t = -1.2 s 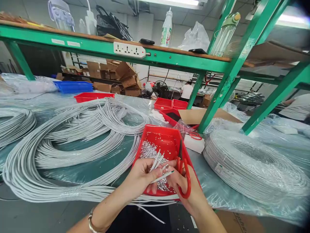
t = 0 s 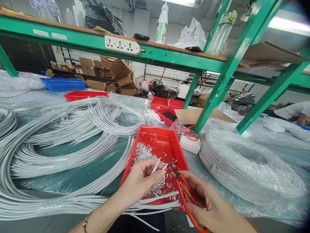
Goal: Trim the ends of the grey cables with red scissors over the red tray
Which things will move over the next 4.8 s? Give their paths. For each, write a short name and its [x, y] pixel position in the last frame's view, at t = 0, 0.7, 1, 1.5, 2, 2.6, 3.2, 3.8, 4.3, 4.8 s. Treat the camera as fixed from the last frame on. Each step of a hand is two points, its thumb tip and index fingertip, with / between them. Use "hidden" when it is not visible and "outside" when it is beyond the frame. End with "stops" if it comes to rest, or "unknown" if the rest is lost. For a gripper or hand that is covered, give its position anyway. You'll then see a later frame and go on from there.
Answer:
red-handled scissors: [185, 191] [184, 193] [185, 193] [190, 182] [188, 177] [181, 168] [185, 172] [175, 165] [174, 161] [173, 160]
bunch of grey cables: [156, 170] [155, 172] [154, 175] [155, 185] [153, 180] [153, 177] [153, 178] [150, 171] stops
left hand: [167, 169]/[163, 169] [168, 173]/[163, 174] [165, 174]/[163, 186] [170, 186]/[165, 194] [170, 180]/[162, 182] [170, 179]/[159, 180] [165, 175]/[160, 181] [162, 171]/[153, 176] [162, 170]/[157, 180] [163, 173]/[157, 176]
right hand: [184, 204]/[176, 174] [187, 203]/[177, 176] [191, 205]/[177, 180] [169, 185]/[176, 192] [166, 182]/[169, 186] [167, 167]/[178, 186] [165, 171]/[174, 186] [162, 160]/[163, 178] [158, 164]/[163, 169] [162, 157]/[167, 173]

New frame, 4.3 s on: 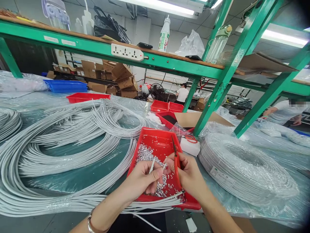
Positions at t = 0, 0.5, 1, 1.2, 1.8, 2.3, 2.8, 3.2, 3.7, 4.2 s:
red-handled scissors: [176, 160] [176, 159] [180, 161] [180, 160] [175, 157] [195, 171] [170, 198] [172, 201] [174, 187] [175, 185]
bunch of grey cables: [154, 169] [154, 168] [153, 166] [153, 165] [156, 174] [152, 169] [146, 178] [145, 178] [148, 181] [149, 179]
left hand: [166, 168]/[161, 178] [166, 171]/[160, 175] [161, 167]/[159, 176] [160, 167]/[160, 175] [166, 172]/[166, 187] [156, 171]/[159, 177] [157, 180]/[149, 183] [155, 181]/[155, 190] [155, 184]/[156, 199] [156, 181]/[156, 194]
right hand: [163, 163]/[167, 167] [166, 156]/[170, 171] [163, 163]/[162, 169] [164, 163]/[162, 166] [164, 153]/[163, 159] [186, 171]/[180, 156] [173, 214]/[165, 181] [176, 213]/[165, 187] [159, 190]/[153, 182] [153, 189]/[162, 186]

